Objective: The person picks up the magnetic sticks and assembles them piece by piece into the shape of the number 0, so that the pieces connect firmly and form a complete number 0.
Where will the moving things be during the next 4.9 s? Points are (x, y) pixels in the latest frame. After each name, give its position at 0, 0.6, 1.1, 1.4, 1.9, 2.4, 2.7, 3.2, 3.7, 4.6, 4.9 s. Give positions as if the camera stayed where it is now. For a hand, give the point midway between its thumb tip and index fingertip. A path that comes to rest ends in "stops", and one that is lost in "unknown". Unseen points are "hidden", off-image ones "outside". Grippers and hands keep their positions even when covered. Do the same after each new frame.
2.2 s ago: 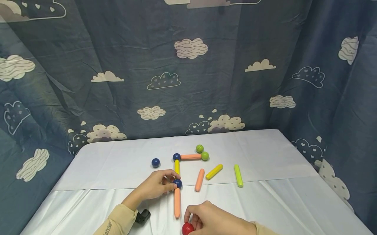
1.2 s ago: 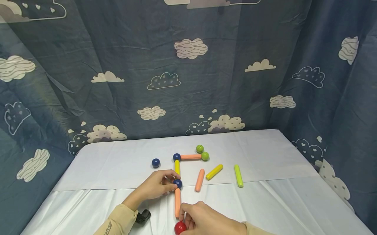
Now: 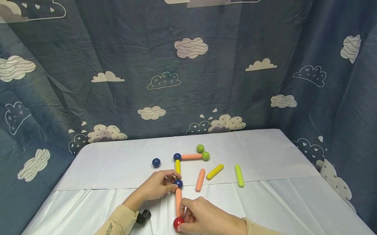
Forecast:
salmon pink magnetic stick: (200, 180) (200, 180) (200, 180) (200, 180) (199, 184) (195, 192) (195, 197) (198, 200) (201, 207) (198, 226) (198, 226)
left hand: (185, 182) (184, 193) (186, 221) (187, 224) stops
right hand: (185, 222) (204, 186) (207, 177) (206, 179) (204, 183) (202, 190) (202, 196) (209, 201) (212, 208) (210, 226) (209, 226)

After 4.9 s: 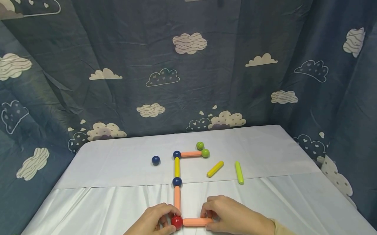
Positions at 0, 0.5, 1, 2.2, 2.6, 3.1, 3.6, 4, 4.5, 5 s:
dark blue magnetic ball: (156, 160) (156, 160) (156, 160) (156, 160) (156, 160) (156, 160) (155, 161) (155, 161) (158, 160) (170, 164)
right hand: (209, 223) (208, 222) (208, 220) (176, 158) (164, 156) (159, 159) (159, 162) (160, 163) (162, 162) (174, 166)

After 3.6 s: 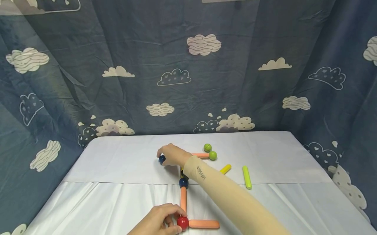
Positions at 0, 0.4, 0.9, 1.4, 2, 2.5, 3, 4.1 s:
dark blue magnetic ball: (163, 160) (163, 161) (167, 160) (179, 164) (204, 183) (220, 198) (229, 213) (225, 222)
right hand: (166, 161) (167, 162) (170, 162) (182, 166) (208, 185) (223, 200) (231, 214) (228, 222)

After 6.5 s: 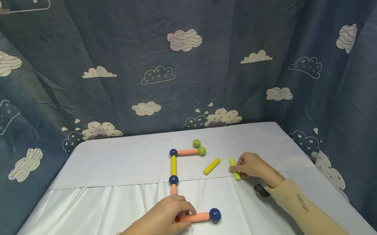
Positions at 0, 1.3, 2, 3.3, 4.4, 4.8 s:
lime green magnetic stick: (235, 170) (220, 182) (213, 190) (211, 193) stops
left hand: (199, 219) (199, 217) (199, 218) (199, 217) (204, 174) (199, 160)
right hand: (239, 169) (224, 181) (217, 189) (215, 193) stops

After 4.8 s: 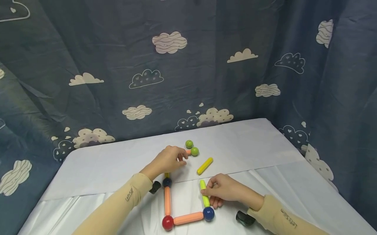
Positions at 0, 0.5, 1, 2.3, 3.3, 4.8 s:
yellow magnetic stick: (205, 166) (205, 166) (205, 166) (210, 160) (220, 157) hidden
left hand: (192, 161) (186, 156) (184, 153) stops
right hand: (209, 193) (209, 193) (213, 181) (220, 162) (227, 158) (192, 143)

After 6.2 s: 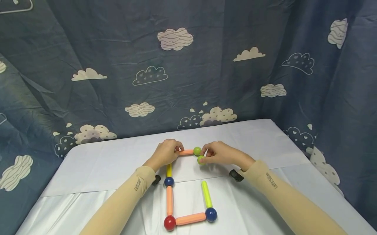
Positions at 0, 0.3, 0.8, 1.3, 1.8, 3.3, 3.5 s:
green magnetic ball: (201, 160) (202, 166) (203, 173) (203, 176) stops
left hand: (187, 152) (187, 152) (187, 152) (189, 152) (192, 159) (220, 213) (220, 213)
right hand: (206, 160) (206, 166) (206, 173) (207, 175) stops

